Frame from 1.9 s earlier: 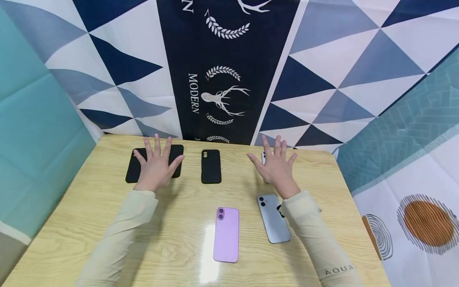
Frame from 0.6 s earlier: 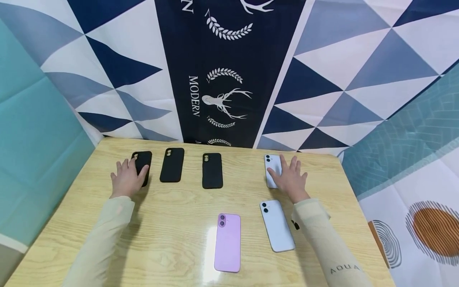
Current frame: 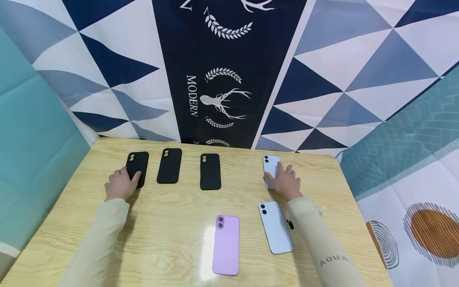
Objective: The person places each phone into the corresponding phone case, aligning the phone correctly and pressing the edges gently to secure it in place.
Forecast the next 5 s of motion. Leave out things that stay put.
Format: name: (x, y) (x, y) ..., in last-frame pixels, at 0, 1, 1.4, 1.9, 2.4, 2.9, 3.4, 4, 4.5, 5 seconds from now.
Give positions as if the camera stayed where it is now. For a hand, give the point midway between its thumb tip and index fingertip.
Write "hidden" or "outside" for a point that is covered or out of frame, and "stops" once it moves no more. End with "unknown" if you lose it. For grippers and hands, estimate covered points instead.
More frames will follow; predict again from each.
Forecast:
black phone case: (136, 169) (136, 169) (136, 169) (135, 171) (134, 171) (135, 172) (134, 170) (146, 164) (157, 161) (166, 160)
left hand: (139, 169) (140, 174) (139, 174) (137, 176) (131, 174) (132, 175) (130, 174) (143, 167) (154, 164) (163, 162)
right hand: (281, 167) (278, 178) (280, 176) (283, 173) (284, 171) (284, 170) (287, 169) (287, 167) stops

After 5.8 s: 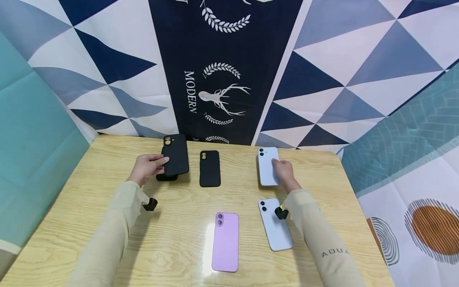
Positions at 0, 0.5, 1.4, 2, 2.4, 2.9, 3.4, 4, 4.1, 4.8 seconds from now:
black phone case: (176, 155) (183, 154) (199, 155) (212, 155) (217, 156) (222, 157) (227, 159) (230, 160) (231, 160) (236, 162)
light blue phone: (270, 166) (267, 165) (265, 165) (263, 164) (261, 164) (259, 164) (257, 163) (252, 162) stops
left hand: (173, 156) (181, 155) (198, 157) (211, 156) (216, 157) (220, 158) (226, 160) (229, 161) (229, 161) (235, 163)
right hand: (285, 161) (284, 161) (280, 160) (278, 160) (277, 160) (274, 159) (272, 159) (267, 157) (265, 156) (263, 154)

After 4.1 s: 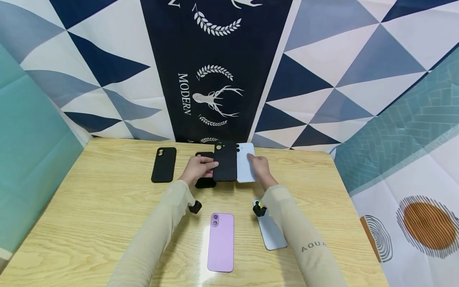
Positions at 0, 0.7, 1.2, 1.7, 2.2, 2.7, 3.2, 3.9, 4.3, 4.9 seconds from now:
black phone case: (225, 161) (231, 162) (232, 162) (234, 163) (236, 163) (237, 164) (237, 164) (238, 164) (237, 167) (237, 170)
light blue phone: (246, 163) (244, 162) (241, 161) (239, 162) (238, 163) (237, 164) (237, 164) (238, 164) (237, 167) (237, 170)
left hand: (224, 162) (229, 164) (231, 164) (232, 164) (235, 166) (236, 167) (236, 167) (228, 150) (227, 150) (230, 155)
right hand: (259, 156) (257, 155) (254, 155) (253, 153) (250, 154) (251, 155) (248, 157) (246, 157) (243, 160) (241, 163)

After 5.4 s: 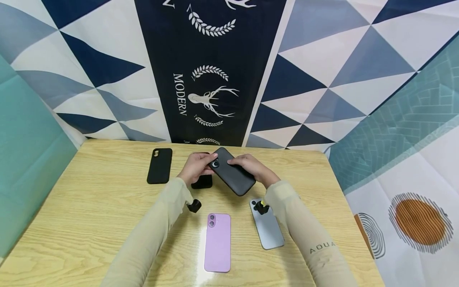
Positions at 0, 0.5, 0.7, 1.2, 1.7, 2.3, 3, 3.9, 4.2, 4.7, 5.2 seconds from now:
black phone case: (232, 171) (231, 173) (230, 173) (229, 172) (228, 170) (221, 160) (220, 155) (223, 157) stops
light blue phone: (232, 171) (231, 173) (230, 173) (229, 172) (228, 170) (221, 160) (220, 155) (223, 157) stops
left hand: (225, 157) (224, 159) (223, 159) (223, 158) (220, 157) (211, 151) (208, 150) (211, 151) (211, 151) (214, 153) (222, 157)
right hand: (236, 164) (234, 165) (235, 166) (234, 162) (240, 157) (247, 155) (244, 155) (246, 157) stops

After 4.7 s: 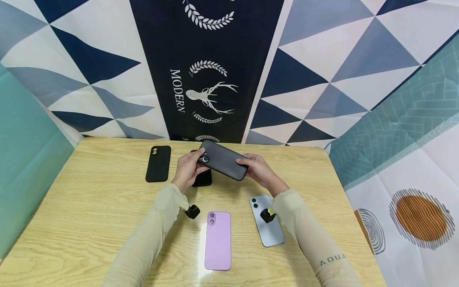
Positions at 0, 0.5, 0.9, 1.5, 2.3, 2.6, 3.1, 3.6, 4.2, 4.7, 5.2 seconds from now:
left hand: (212, 150) (221, 155) (230, 161) (224, 162) (226, 167) (225, 162) (228, 169) (224, 167) stops
right hand: (243, 160) (245, 157) (245, 155) (244, 156) (244, 151) (248, 150) (256, 148) (256, 153) (260, 153) (260, 151) (248, 157)

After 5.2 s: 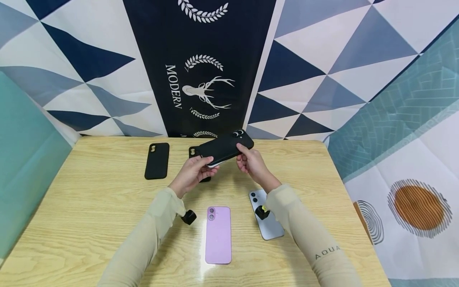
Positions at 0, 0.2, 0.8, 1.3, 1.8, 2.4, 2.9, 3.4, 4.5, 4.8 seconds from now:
black phone case: (224, 147) (224, 148) (223, 147) (222, 147) (222, 147) (222, 145) (222, 145) (227, 149) (231, 157) (233, 156)
light blue phone: (224, 148) (224, 148) (223, 148) (222, 148) (222, 147) (222, 145) (222, 145) (227, 149) (231, 157) (233, 156)
left hand: (221, 159) (221, 160) (221, 160) (218, 161) (220, 162) (223, 163) (223, 161) (226, 165) stops
right hand: (246, 152) (246, 152) (231, 160) (227, 164) (226, 164) (224, 165) (235, 150) (256, 137) stops

